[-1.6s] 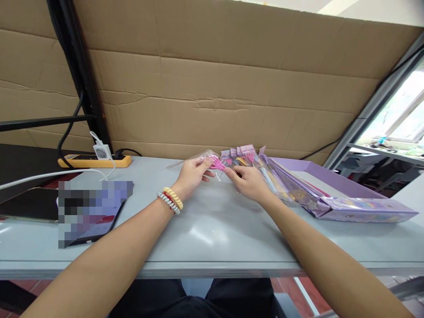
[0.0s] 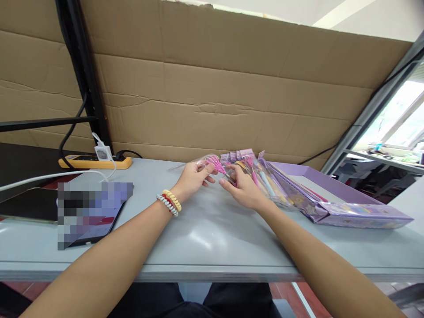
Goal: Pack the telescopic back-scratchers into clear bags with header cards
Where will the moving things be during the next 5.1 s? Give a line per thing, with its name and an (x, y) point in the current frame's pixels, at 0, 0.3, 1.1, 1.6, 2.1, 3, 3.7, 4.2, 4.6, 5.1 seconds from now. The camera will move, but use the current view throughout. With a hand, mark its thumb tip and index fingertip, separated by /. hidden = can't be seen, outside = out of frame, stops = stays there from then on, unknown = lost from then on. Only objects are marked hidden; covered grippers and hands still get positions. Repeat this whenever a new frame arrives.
pink telescopic back-scratcher: (224, 172) (224, 170) (224, 172) (208, 166) (204, 163) (202, 159) (206, 149) (205, 155) (199, 152) (204, 153)
clear plastic bag: (197, 163) (198, 158) (184, 137) (168, 139) (176, 148) (194, 154) (201, 141) (201, 149) (195, 147) (201, 146)
left hand: (218, 162)/(218, 169) (218, 163)/(218, 168) (229, 179)/(226, 180) (204, 156)/(201, 162) (213, 162)/(212, 168) (216, 165)/(214, 175) (227, 176)/(222, 185) (230, 181)/(225, 188) (224, 173)/(220, 183) (225, 181)/(221, 191)
right hand: (220, 180)/(224, 169) (219, 183)/(224, 166) (227, 173)/(228, 161) (222, 175)/(225, 170) (223, 176)/(223, 167) (222, 182)/(225, 174) (220, 186)/(222, 175) (220, 185)/(225, 178) (217, 196)/(220, 182) (222, 184)/(223, 188)

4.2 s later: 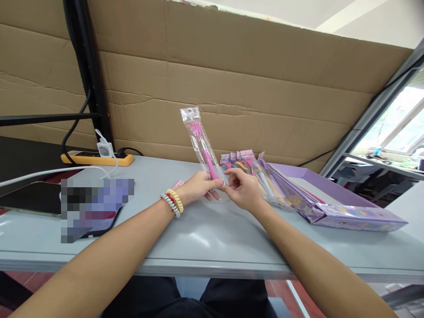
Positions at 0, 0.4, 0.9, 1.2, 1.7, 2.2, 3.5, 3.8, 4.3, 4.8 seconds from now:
pink telescopic back-scratcher: (205, 154) (200, 151) (205, 152) (212, 156) (230, 156) (236, 158) (214, 168) (203, 145) (210, 154) (209, 157)
clear plastic bag: (202, 148) (196, 146) (202, 146) (210, 151) (233, 148) (242, 150) (217, 165) (205, 139) (216, 147) (215, 151)
pink header card: (178, 185) (178, 185) (178, 185) (178, 185) (178, 185) (178, 185) (178, 185) (195, 195) (203, 199) (205, 198)
left hand: (229, 181)/(224, 187) (224, 172)/(220, 182) (225, 180)/(221, 190) (226, 174)/(223, 191) (227, 182)/(224, 191) (225, 186)/(220, 190) (207, 184)/(204, 186) (198, 169)/(197, 171) (197, 172)/(198, 174) (194, 174)/(195, 176)
right hand: (219, 184)/(225, 177) (216, 194)/(220, 181) (221, 183)/(222, 187) (221, 182)/(224, 186) (221, 184)/(227, 183) (218, 183)/(222, 179) (208, 201)/(207, 193) (202, 207)/(194, 200) (206, 204)/(198, 192) (205, 201)/(207, 200)

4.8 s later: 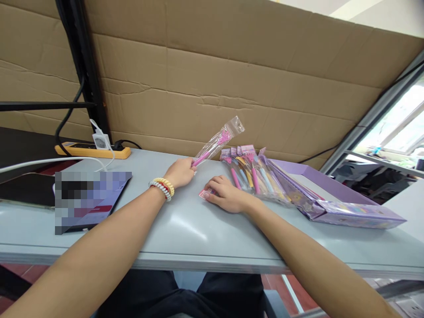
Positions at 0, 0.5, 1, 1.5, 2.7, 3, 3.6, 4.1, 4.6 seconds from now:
pink telescopic back-scratcher: (209, 151) (210, 154) (211, 158) (216, 162) stops
clear plastic bag: (215, 145) (217, 150) (221, 152) (228, 156) (228, 160) stops
pink header card: (204, 193) (211, 196) (220, 190) (257, 159) (265, 151) (264, 152) (264, 151) (267, 152) (261, 154)
right hand: (205, 196)/(206, 195) (205, 200)/(208, 194) (219, 192)/(228, 192) (250, 161)/(256, 166) (265, 157)/(269, 163) (264, 158)/(268, 164) (264, 157)/(269, 164) (266, 154)/(278, 152) (258, 156)/(271, 152)

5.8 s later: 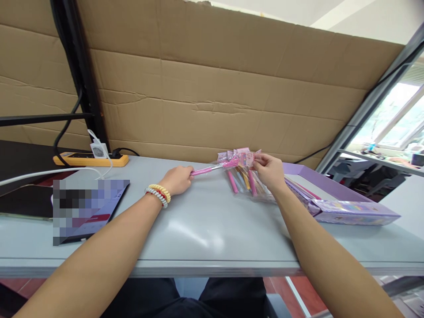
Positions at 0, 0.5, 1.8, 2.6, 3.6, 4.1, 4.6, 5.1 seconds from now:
pink telescopic back-scratcher: (212, 168) (216, 167) (223, 163) (224, 155) (267, 170) (261, 166) (268, 172) (268, 172)
clear plastic bag: (222, 163) (225, 163) (231, 156) (228, 145) (267, 169) (261, 166) (268, 172) (268, 172)
pink header card: (251, 159) (252, 157) (254, 137) (245, 104) (258, 147) stops
left hand: (191, 176)/(192, 178) (195, 178)/(197, 180) (212, 183)/(207, 185) (224, 183)/(217, 184) (210, 174)/(204, 174) (209, 179)/(205, 174) (198, 149)/(215, 144) (210, 164)/(203, 169)
right hand: (250, 162)/(249, 158) (256, 152)/(247, 158) (255, 151)/(252, 156) (213, 186)/(210, 181) (268, 179)/(277, 180) (259, 165)/(265, 158) (200, 145)/(207, 139) (200, 152)/(209, 151)

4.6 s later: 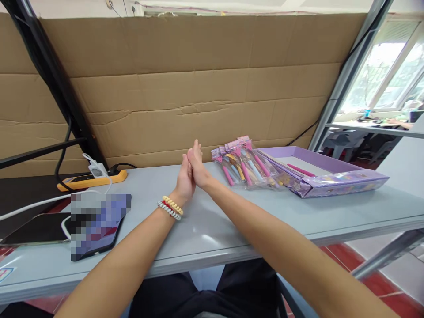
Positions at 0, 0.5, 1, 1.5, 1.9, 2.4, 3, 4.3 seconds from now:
left hand: (186, 153)/(203, 144) (202, 163)/(198, 169) (198, 164)/(197, 174) (197, 166)/(197, 171) (199, 167)/(199, 169) (199, 167)/(199, 169) (197, 167)/(198, 170) (205, 173)/(198, 166)
right hand: (188, 149)/(196, 140) (192, 153)/(201, 150) (191, 155)/(197, 154) (187, 157)/(194, 155) (186, 157)/(193, 155) (184, 158)/(192, 155) (182, 160)/(186, 160) (181, 161)/(189, 157)

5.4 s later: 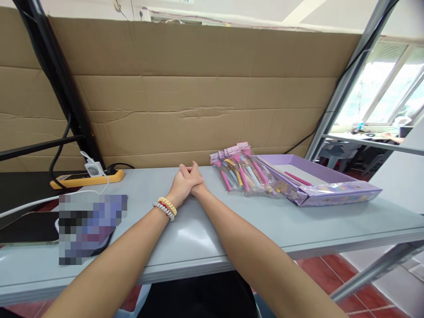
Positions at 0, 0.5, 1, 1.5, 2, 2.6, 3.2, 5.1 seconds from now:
pink telescopic back-scratcher: (242, 175) (242, 175) (242, 175) (243, 177) (210, 170) (184, 171) (186, 169) (226, 145)
clear bag with pink header card: (241, 171) (241, 171) (241, 171) (241, 174) (210, 170) (176, 168) (177, 166) hidden
left hand: (205, 177)/(197, 170) (193, 165)/(193, 172) (178, 173)/(178, 177) (182, 182)/(178, 186) (197, 169)/(196, 184) (181, 162)/(183, 168) (183, 160)/(184, 167) unknown
right hand: (179, 166)/(191, 161) (181, 165)/(189, 157) (228, 146)/(228, 148) (236, 175)/(243, 173) (212, 176)/(213, 177) (219, 180)/(218, 183) (213, 178)/(211, 178) (243, 156)/(241, 154)

